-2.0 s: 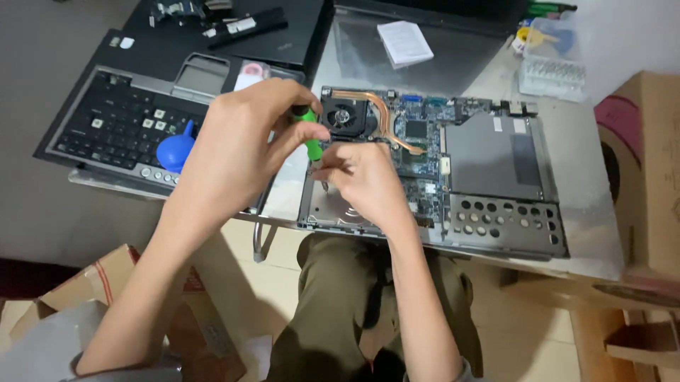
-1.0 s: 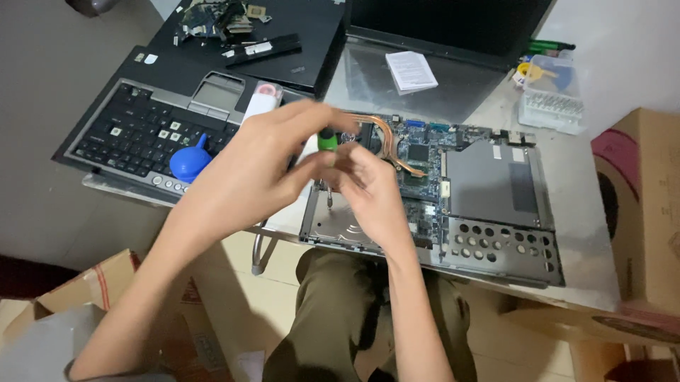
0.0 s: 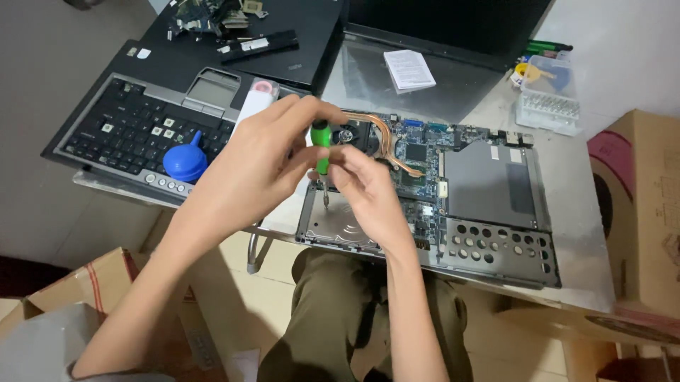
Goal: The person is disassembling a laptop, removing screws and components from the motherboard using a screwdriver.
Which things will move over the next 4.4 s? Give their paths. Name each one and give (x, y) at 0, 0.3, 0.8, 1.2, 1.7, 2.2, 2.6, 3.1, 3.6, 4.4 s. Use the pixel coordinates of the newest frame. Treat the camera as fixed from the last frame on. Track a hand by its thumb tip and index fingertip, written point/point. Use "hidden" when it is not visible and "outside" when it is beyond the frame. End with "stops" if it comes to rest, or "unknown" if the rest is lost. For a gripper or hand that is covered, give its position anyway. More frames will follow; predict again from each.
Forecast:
green-handled screwdriver: (322, 164) (320, 150) (271, 154) (259, 160) (258, 162) (249, 165) (255, 167) (250, 167) (262, 170) (342, 190)
small metal screwdriver bit: (326, 208) (324, 205) (320, 199) (304, 196) (301, 190) (304, 194) (309, 194) (312, 189) (329, 182) (429, 180)
left hand: (327, 153)/(334, 121) (337, 148)/(312, 128) (268, 127)/(258, 135) (252, 129)/(244, 138) (246, 134)/(238, 144) (236, 141)/(233, 150) (241, 143)/(238, 152) (233, 146)/(235, 154) (232, 154)/(239, 161) (308, 180)/(317, 186)
right hand: (331, 170)/(319, 154) (325, 182)/(318, 160) (331, 205)/(327, 195) (324, 208)/(325, 201) (319, 195)/(326, 193) (328, 206)/(328, 193) (323, 191)/(330, 190) (327, 193)/(336, 189) (369, 182)/(378, 178) (574, 148)/(583, 124)

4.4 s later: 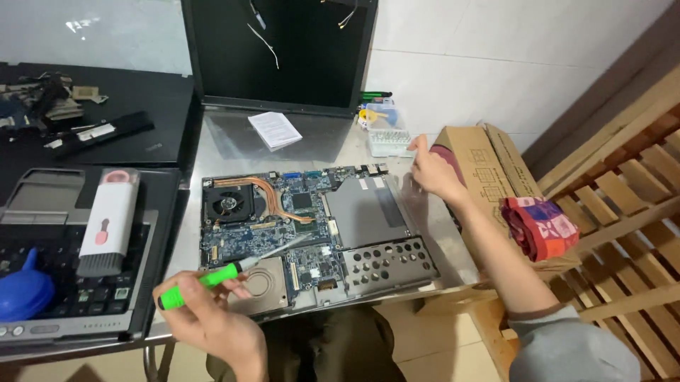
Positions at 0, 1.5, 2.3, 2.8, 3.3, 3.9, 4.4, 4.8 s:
green-handled screwdriver: (225, 273) (220, 268) (220, 267) (151, 270) (190, 224) (208, 216) (215, 216) (218, 214)
small metal screwdriver bit: (308, 235) (306, 233) (307, 232) (244, 240) (241, 249) (238, 259) hidden hidden
left hand: (181, 278)/(196, 278) (172, 273)/(191, 274) (175, 272)/(191, 274) (89, 274)/(102, 270) (184, 193)/(167, 192) (210, 189)/(185, 186) (224, 196)/(199, 189) (207, 204)/(216, 183)
right hand: (416, 166)/(415, 147) (412, 160)/(412, 156) (419, 157)/(422, 159) (406, 167)/(399, 176) (226, 250)/(220, 245) (233, 250)/(232, 243) (228, 250)/(225, 236) (227, 238)/(222, 233)

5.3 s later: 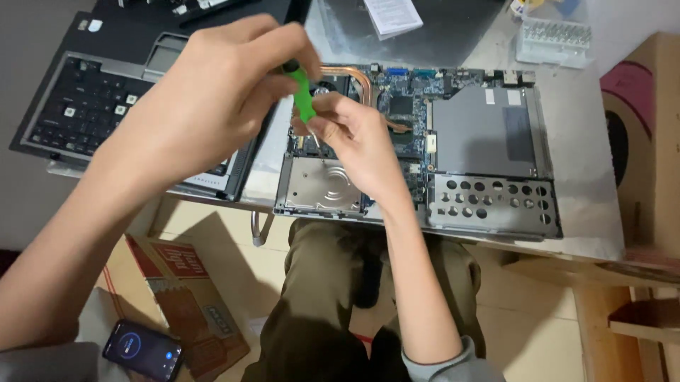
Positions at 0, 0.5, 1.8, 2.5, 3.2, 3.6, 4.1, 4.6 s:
green-handled screwdriver: (305, 108) (303, 113) (275, 123) (240, 142) (272, 147) (250, 156) (243, 154) (240, 152)
small metal screwdriver bit: hidden hidden (317, 166) hidden hidden hidden (300, 160) (301, 157)
left hand: (303, 84)/(303, 69) (315, 88)/(284, 67) (274, 107)/(254, 97) (226, 134)/(209, 130) (258, 141)/(246, 146) (230, 159)/(225, 160) (223, 159)/(219, 162) (220, 151)/(218, 163)
right hand: (308, 125)/(303, 109) (298, 131)/(302, 103) (325, 167)/(325, 156) (346, 146)/(357, 138) (618, 103)/(614, 101) (573, 89)/(570, 92) (574, 85)/(574, 87) (578, 80)/(571, 80)

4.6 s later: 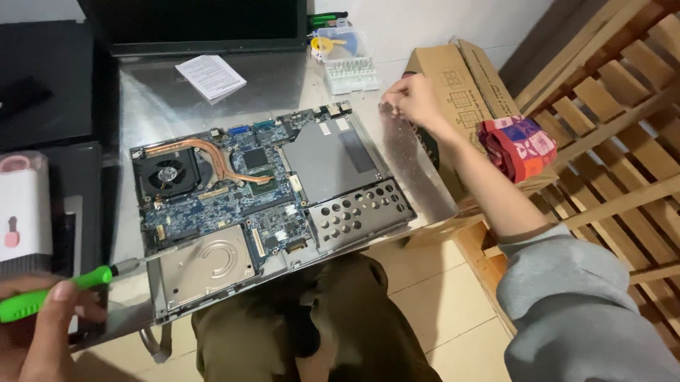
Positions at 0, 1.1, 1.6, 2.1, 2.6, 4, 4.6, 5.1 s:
green-handled screwdriver: (96, 277) (197, 201) (201, 203) (208, 201) (224, 194) (223, 220) (304, 157) (225, 150)
small metal screwdriver bit: (178, 247) hidden hidden hidden hidden (308, 149) (381, 113) (346, 39)
left hand: (64, 290)/(67, 304) (196, 184)/(173, 175) (200, 180)/(180, 176) (213, 191)/(192, 181) (191, 190)/(211, 173) (211, 258)/(206, 231) (295, 173)/(290, 156) (208, 166)/(217, 155)
right hand: (387, 96)/(383, 97) (232, 225)/(224, 221) (232, 225)/(224, 222) (229, 232)/(221, 220) (231, 215)/(228, 209) (310, 154)/(296, 150) (382, 111)/(376, 116) (353, 50)/(352, 48)

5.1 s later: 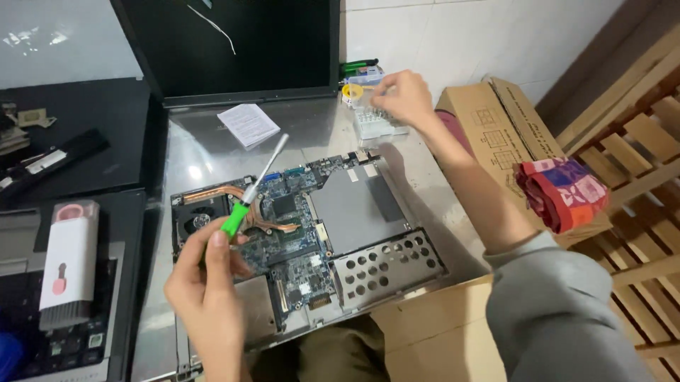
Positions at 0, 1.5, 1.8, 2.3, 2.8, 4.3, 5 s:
green-handled screwdriver: (237, 215) (220, 217) (245, 226) (251, 229) (258, 235) (207, 249) (212, 248)
small metal screwdriver bit: hidden hidden (322, 137) (331, 156) (343, 159) hidden hidden
left hand: (218, 234)/(229, 220) (201, 237)/(212, 225) (218, 244)/(238, 233) (223, 244)/(249, 233) (230, 246)/(253, 234) (204, 231)/(175, 227) (209, 232)/(182, 228)
right hand: (376, 99)/(375, 97) (365, 96)/(369, 94) (331, 107)/(324, 123) (337, 134)/(337, 150) (355, 135)/(352, 152) (235, 275)/(228, 271) (232, 272)/(226, 266)

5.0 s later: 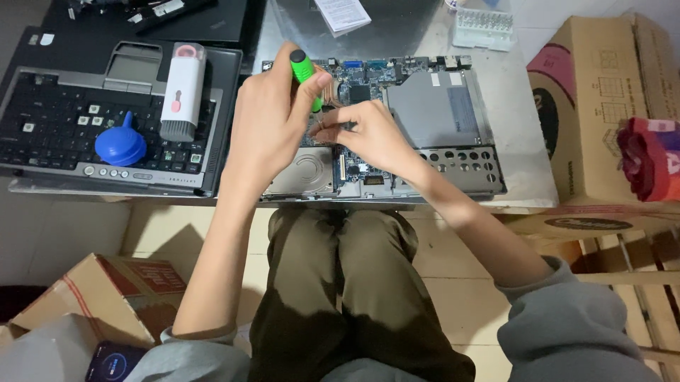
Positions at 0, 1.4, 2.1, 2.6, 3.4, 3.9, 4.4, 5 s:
green-handled screwdriver: (316, 100) (323, 97) (321, 94) (332, 45) (224, 50) (228, 47) stops
small metal screwdriver bit: hidden hidden hidden (415, 55) outside hidden hidden hidden
left hand: (326, 71)/(302, 66) (338, 81)/(311, 58) (339, 60)/(307, 48) (275, 24)/(277, 35) (190, 76)/(200, 74) (191, 74)/(199, 64) stops
right hand: (321, 134)/(316, 130) (319, 125)/(327, 122) (333, 137)/(329, 128) (419, 60)/(406, 62) outside outside (475, 3)/(483, 1) (481, 17)/(488, 10)

